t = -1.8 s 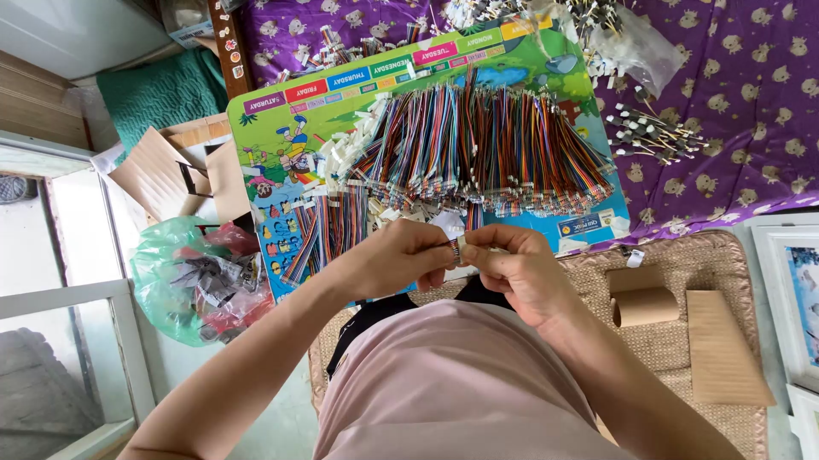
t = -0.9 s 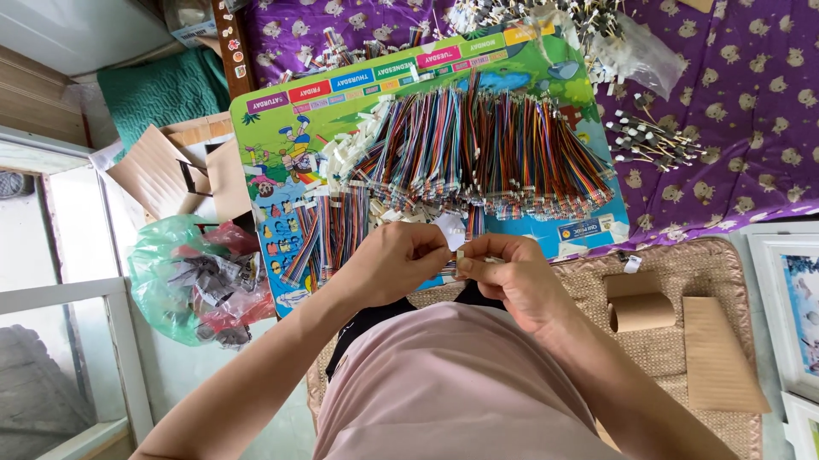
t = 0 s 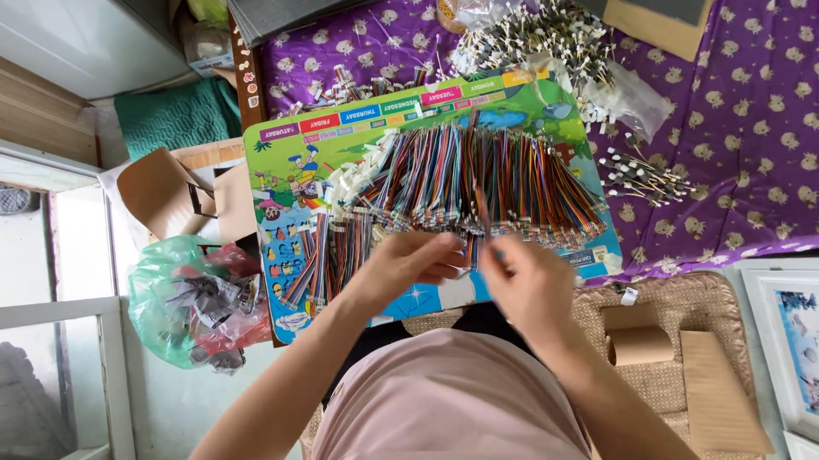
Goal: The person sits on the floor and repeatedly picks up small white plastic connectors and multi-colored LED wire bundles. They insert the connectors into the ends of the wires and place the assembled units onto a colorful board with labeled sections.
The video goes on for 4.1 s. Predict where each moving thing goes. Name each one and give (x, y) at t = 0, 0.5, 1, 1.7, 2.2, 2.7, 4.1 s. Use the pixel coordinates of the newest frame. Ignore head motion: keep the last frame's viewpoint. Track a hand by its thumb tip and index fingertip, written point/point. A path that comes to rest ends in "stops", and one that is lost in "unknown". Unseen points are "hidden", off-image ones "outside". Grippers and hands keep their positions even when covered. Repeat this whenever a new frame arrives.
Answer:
multicolored wire bundle: (486, 227) (490, 232) (489, 222) (447, 228) (450, 280) (449, 298) (413, 297)
left hand: (455, 237)/(465, 248) (484, 251)/(480, 256) (472, 258)/(470, 257) (459, 213)/(472, 223) (485, 241)/(487, 243) (489, 269)/(485, 281) (464, 272)/(465, 276)
right hand: (478, 248)/(487, 252) (461, 279)/(485, 285) (477, 283)/(466, 273) (467, 297)/(475, 308) (498, 234)/(488, 254) (488, 238)/(484, 258) (490, 262)/(481, 242)

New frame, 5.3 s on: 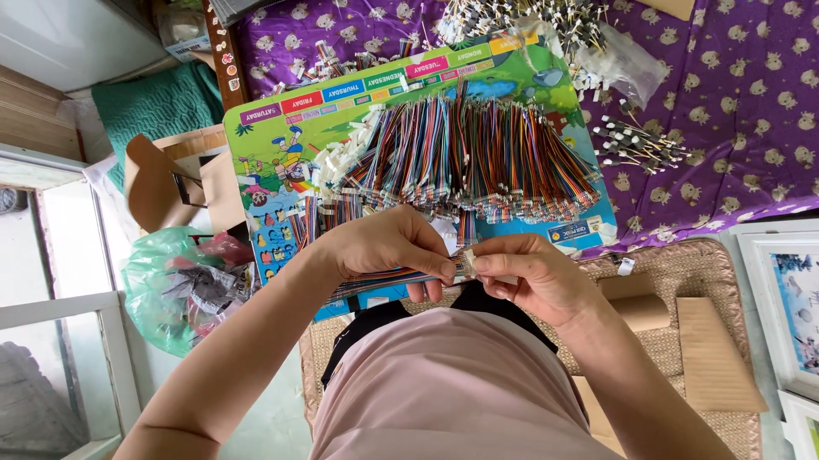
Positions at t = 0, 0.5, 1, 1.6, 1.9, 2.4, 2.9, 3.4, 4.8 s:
multicolored wire bundle: (394, 276) (393, 274) (394, 276) (392, 277) (393, 278) (392, 273) (393, 276) (390, 278) (348, 230)
small white plastic connector: (468, 261) (466, 261) (466, 265) (465, 265) (466, 264) (465, 261) (467, 260) (463, 258) (347, 189)
left hand: (459, 278)/(456, 281) (456, 278)/(453, 280) (453, 281)/(457, 279) (456, 281)/(458, 280) (459, 282)/(459, 281) (455, 273)/(456, 274) (453, 276)/(454, 280) (457, 267)/(456, 279) (336, 210)/(325, 199)
right hand: (482, 265)/(467, 253) (475, 266)/(463, 257) (471, 270)/(462, 261) (472, 268)/(462, 262) (476, 270)/(464, 264) (473, 266)/(462, 256) (473, 265)/(467, 257) (461, 265)/(460, 256) (456, 199)/(474, 192)

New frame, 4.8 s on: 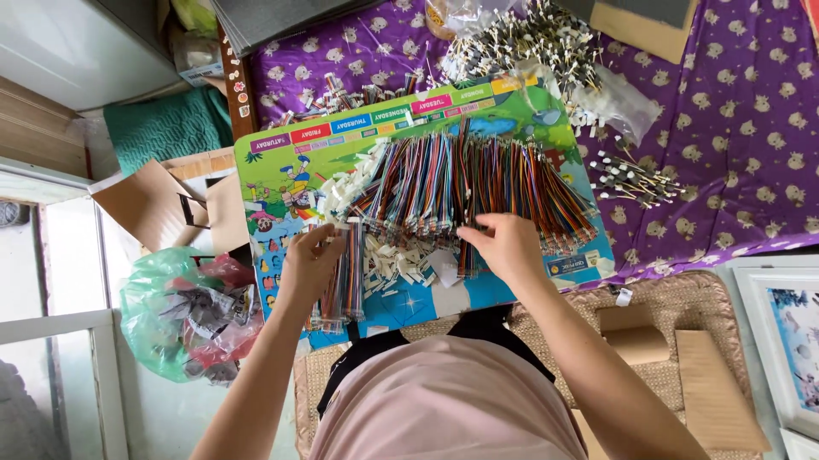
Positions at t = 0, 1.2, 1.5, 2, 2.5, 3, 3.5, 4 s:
multicolored wire bundle: hidden (415, 201) (427, 216) (436, 231) (415, 305) (419, 324) (412, 328) (409, 323)
left hand: (341, 240)/(330, 228) (444, 242)/(443, 262) (462, 267)/(462, 282) (458, 254)/(468, 258) (464, 261)/(463, 266) (463, 283)/(463, 287) stops
right hand: (458, 233)/(475, 227) (462, 264)/(466, 270) (459, 285)/(465, 296) (450, 293)/(458, 319) (473, 254)/(470, 279) (470, 249)/(463, 267) (453, 251)/(447, 264) (459, 242)/(463, 282)

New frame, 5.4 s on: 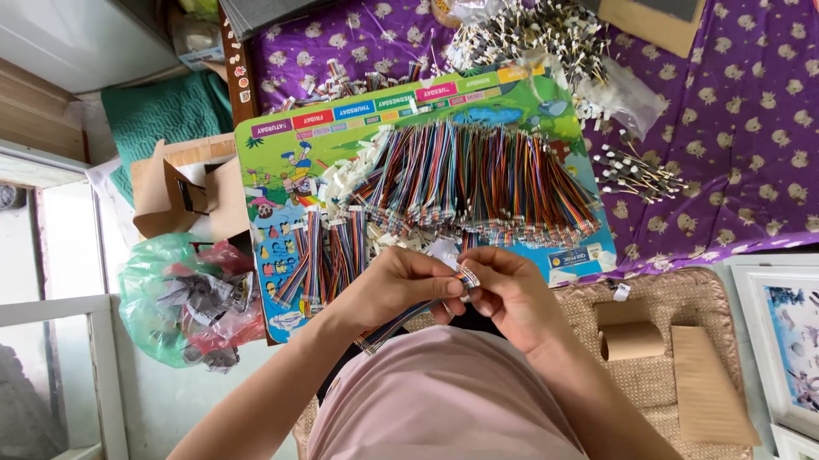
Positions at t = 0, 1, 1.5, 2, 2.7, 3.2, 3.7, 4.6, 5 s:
multicolored wire bundle: (409, 313) (404, 305) (403, 301) (402, 291) (399, 284) (402, 287) (403, 294) (407, 294) (405, 304)
right hand: (469, 268)/(461, 260) (485, 289)/(472, 275) (487, 287)/(472, 275) (483, 286)/(471, 274) (482, 281)/(469, 269) (480, 280)/(468, 264) (482, 288)/(469, 274) (477, 287)/(471, 277) (470, 292)/(470, 283)

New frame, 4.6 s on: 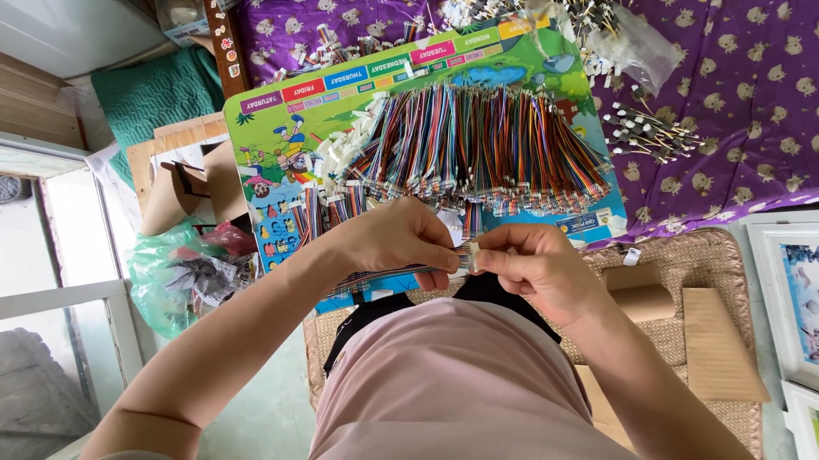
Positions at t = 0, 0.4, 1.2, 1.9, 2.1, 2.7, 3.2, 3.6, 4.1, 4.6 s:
multicolored wire bundle: (394, 272) (392, 283) (445, 252) (357, 236) (357, 236) (357, 236) hidden hidden hidden hidden
multicolored wire bundle: hidden hidden hidden (519, 153) (518, 145) (464, 185) (442, 199) (424, 269) (427, 286) (413, 268)
small white plastic connector: (473, 257) (468, 257) (459, 245) hidden hidden hidden hidden hidden hidden hidden
left hand: (458, 266)/(458, 270) (461, 268)/(462, 282) (449, 251)/(435, 265) (347, 194)/(333, 178) (364, 189)/(356, 172) (490, 221)/(477, 236) (449, 181)/(459, 197) (478, 222)/(474, 234) (473, 245)/(469, 255) (454, 232)/(461, 238)
right hand: (477, 259)/(470, 250) (470, 265)/(469, 255) (458, 248)/(458, 238) (510, 189)/(524, 190) (522, 174)/(526, 185) (479, 244)/(468, 257) (456, 271)/(462, 295) (486, 203)/(488, 255) (475, 213)/(474, 241) (486, 246)/(477, 208)

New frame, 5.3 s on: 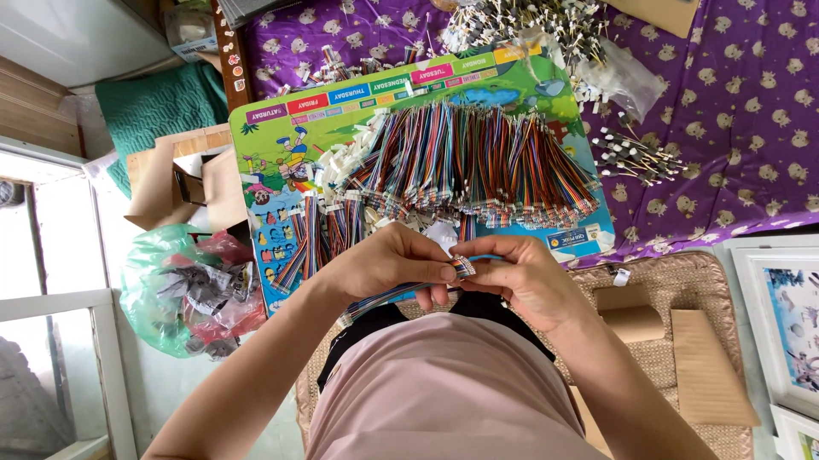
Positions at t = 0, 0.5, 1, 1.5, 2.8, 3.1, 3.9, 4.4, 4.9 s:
multicolored wire bundle: (397, 293) (396, 294) (392, 281) (391, 279) (391, 281) (393, 282) (392, 285) (404, 283) (443, 246)
small white plastic connector: (467, 266) (467, 271) (465, 264) (465, 264) (464, 266) (464, 263) (462, 262) (454, 266) (453, 241)
left hand: (454, 278)/(460, 280) (455, 286)/(458, 287) (449, 277)/(449, 284) (450, 277)/(448, 285) (451, 282)/(452, 286) (453, 283)/(452, 287) (453, 274)/(450, 281) (448, 275)/(441, 293) (448, 244)/(432, 255)
right hand: (465, 274)/(456, 250) (463, 266)/(453, 256) (479, 266)/(464, 252) (480, 263)/(463, 251) (470, 268)/(461, 260) (472, 265)/(464, 260) (459, 268)/(461, 261) (455, 273)/(450, 263) (455, 243)/(454, 235)

